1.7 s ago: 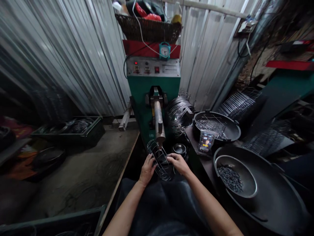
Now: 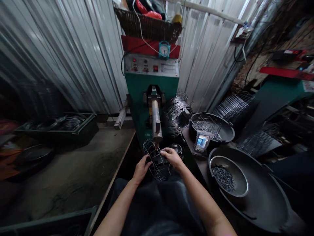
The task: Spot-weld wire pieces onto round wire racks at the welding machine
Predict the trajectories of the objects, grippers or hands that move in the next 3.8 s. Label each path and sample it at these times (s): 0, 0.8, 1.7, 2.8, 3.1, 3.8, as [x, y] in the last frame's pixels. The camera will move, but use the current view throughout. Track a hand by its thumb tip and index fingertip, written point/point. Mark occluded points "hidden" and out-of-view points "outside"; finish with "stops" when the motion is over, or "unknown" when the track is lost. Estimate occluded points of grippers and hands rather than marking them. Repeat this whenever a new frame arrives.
left hand: [151, 162]/[150, 156] [150, 161]/[149, 155] [152, 161]/[150, 157] [152, 161]/[149, 158] [153, 165]/[151, 163] [153, 160]/[151, 161]
right hand: [159, 152]/[160, 154] [163, 160]/[162, 161] [162, 158]/[161, 158] [165, 161]/[165, 162] [166, 163]/[166, 164] [162, 155]/[161, 155]

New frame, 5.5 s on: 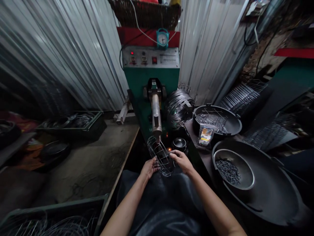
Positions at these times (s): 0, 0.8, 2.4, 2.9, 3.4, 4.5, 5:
round wire rack: hidden hidden outside outside outside [171, 192] [167, 192]

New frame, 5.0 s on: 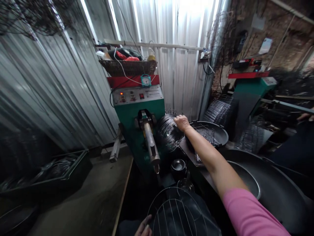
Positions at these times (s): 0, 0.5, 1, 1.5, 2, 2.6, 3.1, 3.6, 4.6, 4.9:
round wire rack: [180, 233] [175, 235] outside outside [178, 235] outside [180, 226] [175, 221] [183, 205] [184, 207]
large wire ring: [169, 132] [187, 149] [177, 169] [180, 203] [210, 186] [183, 227] [179, 221] [175, 215] [183, 198] [184, 200]
right hand: [176, 121]/[175, 122] [203, 138]/[199, 136] [205, 174]/[197, 172] [218, 225]/[211, 228] [233, 171]/[224, 163] [188, 190]/[184, 190] [198, 227]/[192, 210] [194, 219]/[190, 218] [198, 197]/[195, 197] [201, 202]/[197, 202]

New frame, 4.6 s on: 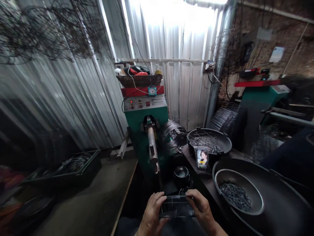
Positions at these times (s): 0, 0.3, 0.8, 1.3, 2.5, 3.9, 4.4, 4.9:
round wire rack: [176, 206] [176, 208] [174, 204] [160, 193] [157, 181] [159, 185] [158, 185] [155, 190]
large wire ring: [176, 198] [176, 200] [174, 196] [160, 188] [157, 176] [159, 180] [159, 181] [155, 187]
left hand: [165, 213]/[166, 199] [164, 216]/[167, 205] [164, 208]/[164, 202] [154, 197]/[154, 194] [151, 182]/[150, 183] [168, 200]/[164, 187] [172, 185]/[164, 186] [160, 193]/[154, 194]
right hand: [189, 199]/[187, 199] [191, 204]/[188, 203] [182, 197]/[185, 198] [162, 187]/[167, 189] [160, 174]/[161, 175] [176, 179]/[176, 180] [177, 182]/[176, 181] [167, 188]/[167, 189]

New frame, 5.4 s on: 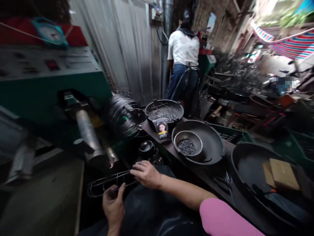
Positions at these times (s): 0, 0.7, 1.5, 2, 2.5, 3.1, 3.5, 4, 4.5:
round wire rack: [114, 184] [120, 186] [112, 194] [111, 193] [111, 191] [116, 189] [119, 188] [113, 192] [116, 189]
large wire ring: [114, 181] [121, 182] [111, 190] [111, 189] [110, 188] [115, 185] [118, 184] [112, 188] [115, 185]
curved flat metal piece: [207, 161] [209, 160] [175, 158] [164, 168] [136, 170] [149, 161] [149, 163] [130, 181] [138, 172]
left hand: [123, 183]/[115, 187] [129, 190]/[118, 195] [122, 193]/[112, 198] [120, 194]/[111, 198] [122, 191]/[114, 195] [121, 194]/[113, 197] [125, 192]/[116, 196] [127, 190]/[120, 193] [128, 188]/[121, 192]
right hand: [136, 177]/[130, 174] [209, 159]/[207, 157] [176, 156]/[173, 153] [165, 165]/[163, 160] [133, 174]/[135, 169] [148, 163]/[148, 160] [148, 165]/[148, 162] [137, 194]/[130, 192] [133, 178]/[131, 173]

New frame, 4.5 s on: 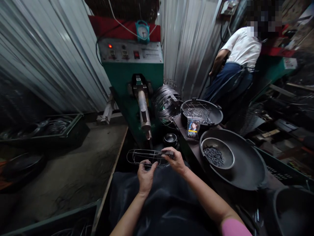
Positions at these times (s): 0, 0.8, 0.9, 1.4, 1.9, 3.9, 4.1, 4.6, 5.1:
round wire rack: [148, 157] [145, 149] [145, 148] [146, 148] [150, 149] [151, 149] [151, 149] [148, 150] [146, 149]
large wire ring: [148, 155] [145, 145] [145, 145] [146, 144] [150, 145] [151, 145] [151, 144] [148, 146] [146, 144]
curved flat metal piece: [168, 153] [159, 140] [159, 140] [158, 137] [167, 136] [171, 139] [174, 140] [164, 142] [157, 136]
left hand: [155, 162]/[149, 162] [152, 149]/[147, 151] [152, 148]/[147, 151] [152, 145]/[147, 148] [149, 148]/[144, 150] unknown
right hand: [162, 156]/[162, 151] [155, 142]/[155, 140] [155, 141]/[155, 139] [154, 138]/[155, 136] [164, 139]/[165, 137] [171, 140]/[170, 139] [173, 140]/[172, 140] [160, 144]/[161, 142] [153, 138]/[155, 136]

